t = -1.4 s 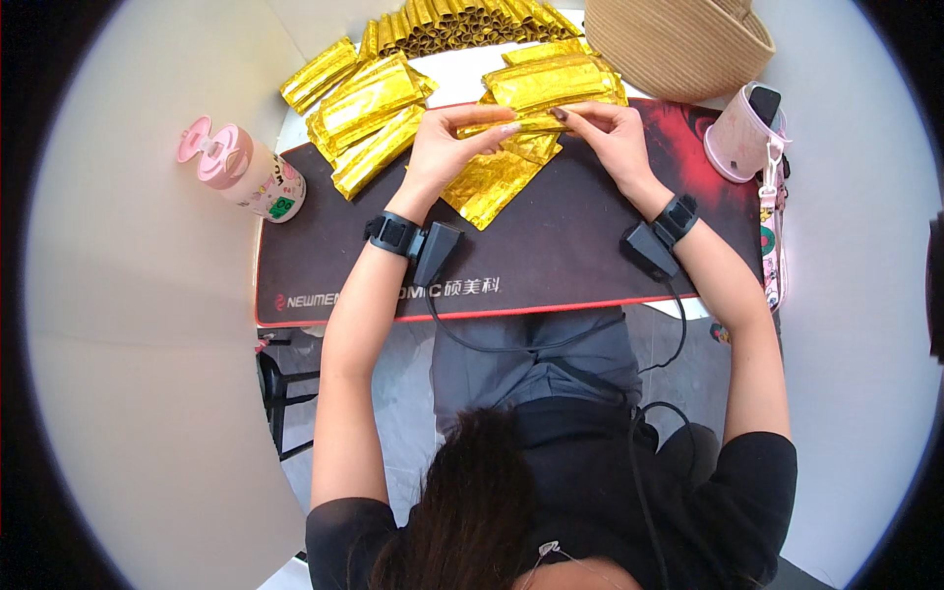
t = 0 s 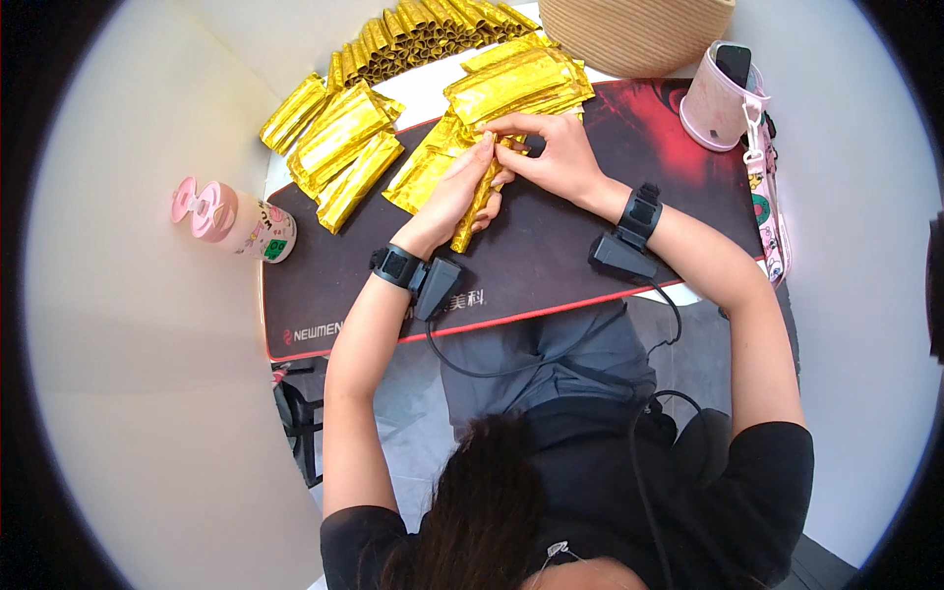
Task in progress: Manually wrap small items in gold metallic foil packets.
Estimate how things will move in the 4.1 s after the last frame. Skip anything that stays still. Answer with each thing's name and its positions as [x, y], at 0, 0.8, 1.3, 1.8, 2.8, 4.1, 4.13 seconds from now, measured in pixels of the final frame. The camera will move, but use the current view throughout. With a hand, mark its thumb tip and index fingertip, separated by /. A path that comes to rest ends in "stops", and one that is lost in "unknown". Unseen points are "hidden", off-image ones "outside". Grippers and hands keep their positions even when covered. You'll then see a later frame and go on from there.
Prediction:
left hand: [486, 139]/[516, 158] [472, 131]/[509, 169] [517, 191]/[515, 194] [517, 190]/[510, 193] [500, 157]/[518, 181] [501, 153]/[524, 158] [500, 154]/[522, 158]
right hand: [502, 146]/[489, 127] [502, 149]/[505, 133] [524, 149]/[522, 146] [520, 165]/[498, 147] [516, 150]/[504, 147] [522, 144]/[508, 132] [521, 145]/[508, 134]

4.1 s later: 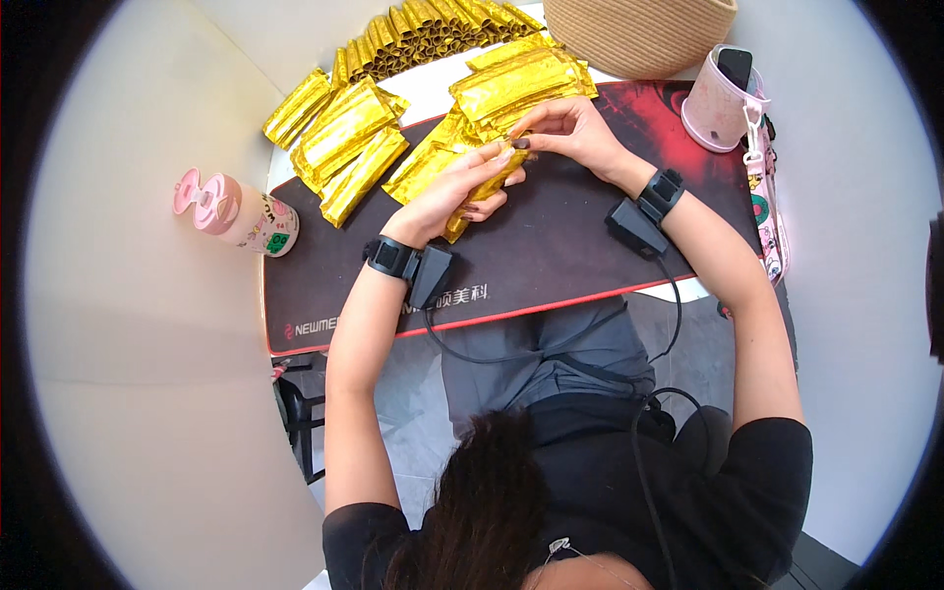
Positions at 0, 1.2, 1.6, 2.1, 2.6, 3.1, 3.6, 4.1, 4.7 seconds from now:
gold foil paper tube: [485, 187] [482, 180] [481, 190] [480, 195] [479, 199] [482, 197] [489, 5] [487, 6] [459, 9]
left hand: [506, 150]/[527, 155] [494, 155]/[514, 171] [491, 162]/[516, 193] [494, 175]/[514, 202] [496, 181]/[518, 205] [499, 183]/[521, 207] [428, 110]/[513, 147] [454, 114]/[532, 157] [477, 123]/[505, 126]
right hand: [526, 142]/[513, 131] [528, 122]/[508, 126] [529, 148]/[511, 145] [528, 162]/[515, 160] [532, 166]/[527, 158] [533, 165]/[530, 165] [567, 15]/[557, 8] outside [471, 23]/[469, 6]

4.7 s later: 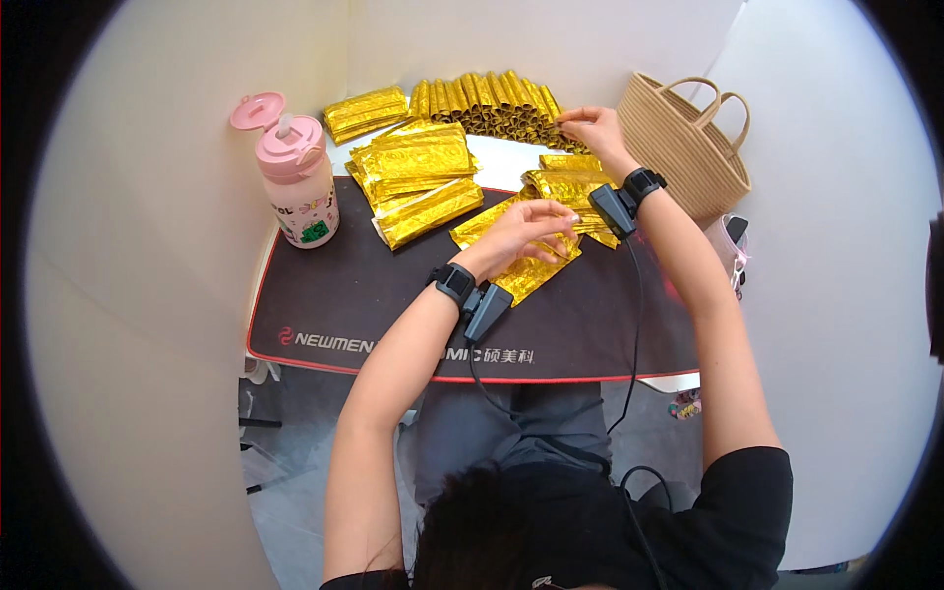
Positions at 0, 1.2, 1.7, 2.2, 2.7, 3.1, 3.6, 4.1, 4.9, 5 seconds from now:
gold foil paper sheet: [569, 187] [569, 187] [569, 187] [569, 187] [569, 187] [577, 196] [575, 198] [578, 194] [558, 253] [559, 259]
left hand: [568, 215]/[578, 226] [573, 287]/[593, 270] stops
right hand: [558, 126]/[560, 110] [468, 196]/[450, 120] [530, 160]/[520, 131] [577, 191]/[564, 139] [570, 200]/[554, 143] [569, 214]/[551, 166] [568, 210]/[557, 183] [572, 179]/[565, 168] [570, 214]/[552, 226] [564, 223]/[548, 236]

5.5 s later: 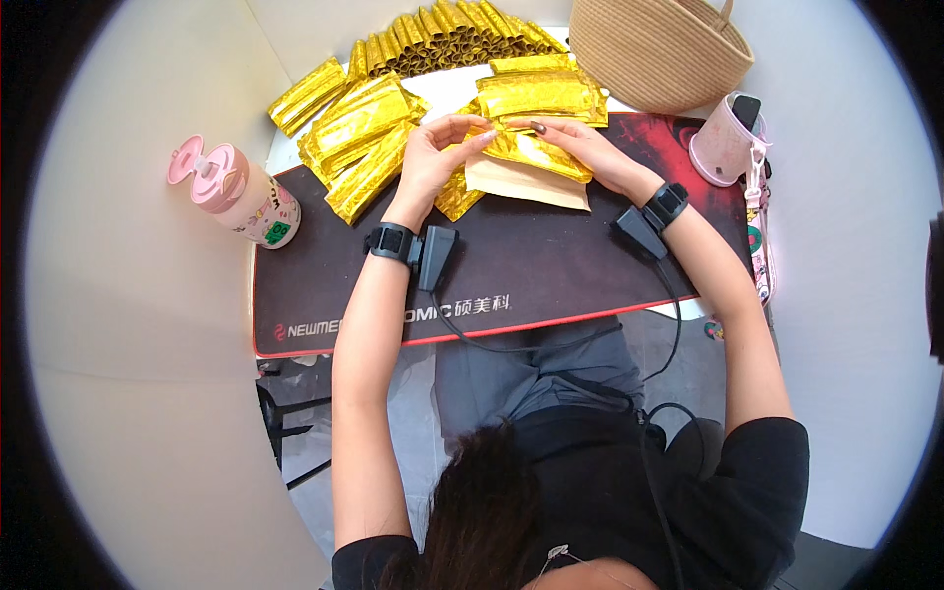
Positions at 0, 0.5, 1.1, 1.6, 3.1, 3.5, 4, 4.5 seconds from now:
gold foil paper sheet: [529, 168] [526, 157] [519, 155] [513, 152] [521, 169] [518, 158] [512, 152] [516, 159]
left hand: [491, 140]/[490, 127] [472, 125]/[473, 121] [469, 119]/[468, 120] [465, 122]/[466, 118] [495, 146]/[491, 140] [489, 141]/[483, 140] [490, 146]/[485, 142] [498, 169]/[493, 151]
right hand: [537, 133]/[516, 124] [570, 163]/[548, 105] [575, 139]/[567, 130] [580, 133]/[567, 123] [563, 135]/[552, 119] [584, 129]/[559, 112] [557, 156]/[548, 151] [556, 150]/[549, 118]

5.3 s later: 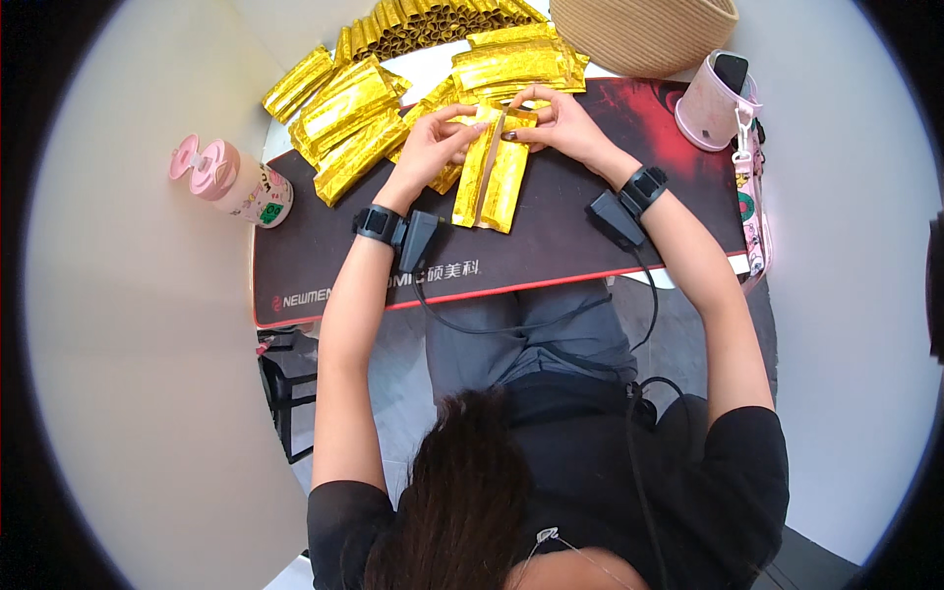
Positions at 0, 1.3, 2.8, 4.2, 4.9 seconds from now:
gold foil paper sheet: [494, 168] [501, 180] [485, 138] [488, 110] [503, 107]
left hand: [483, 129]/[486, 117] [483, 129]/[484, 118] [441, 102]/[449, 99] [442, 109]/[440, 90] [443, 112]/[452, 104]
right hand: [518, 133]/[514, 111] [520, 132]/[508, 121] [519, 192]/[488, 173] [537, 113]/[530, 90] [557, 98]/[543, 90]

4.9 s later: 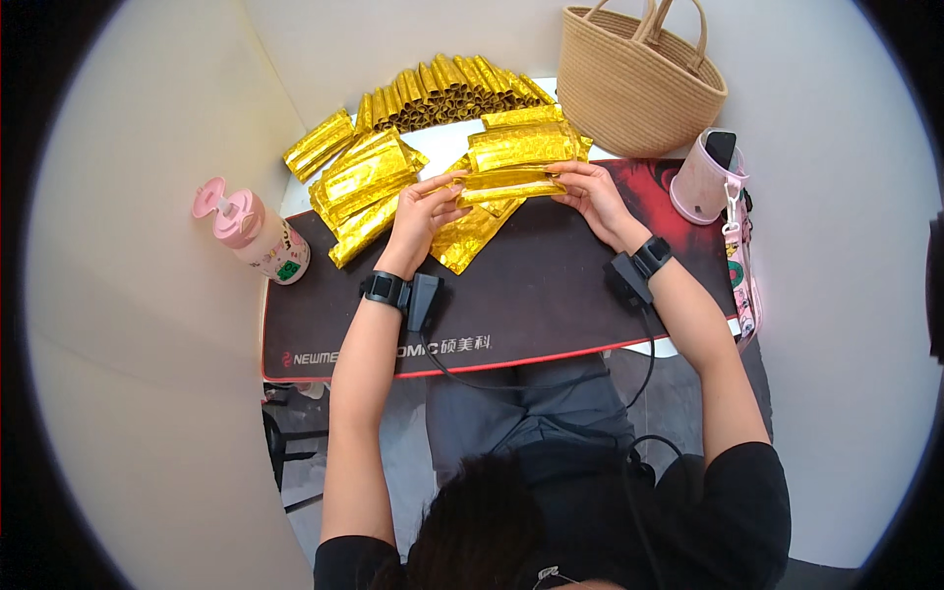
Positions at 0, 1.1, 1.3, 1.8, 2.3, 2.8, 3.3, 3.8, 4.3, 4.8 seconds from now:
gold foil paper sheet: [510, 184] [498, 192] [502, 190] [502, 194] [501, 194] [496, 195] [492, 197] [488, 207] [481, 209] [483, 233]
left hand: [455, 187]/[463, 180] [455, 190]/[459, 177] [460, 193]/[465, 177] [463, 200]/[475, 185] [463, 199]/[471, 190] [466, 206]/[471, 191] [469, 207]/[471, 195] [493, 225]/[489, 193] [480, 188]/[499, 190] [497, 201]/[516, 206]
right hand: [560, 176]/[547, 168] [548, 184]/[536, 174] [551, 183]/[539, 174] [551, 187]/[538, 181] [548, 190]/[535, 183] [543, 191]/[532, 180] [543, 198]/[534, 188] [535, 207]/[527, 199] [534, 193]/[532, 170] [526, 199]/[520, 197]

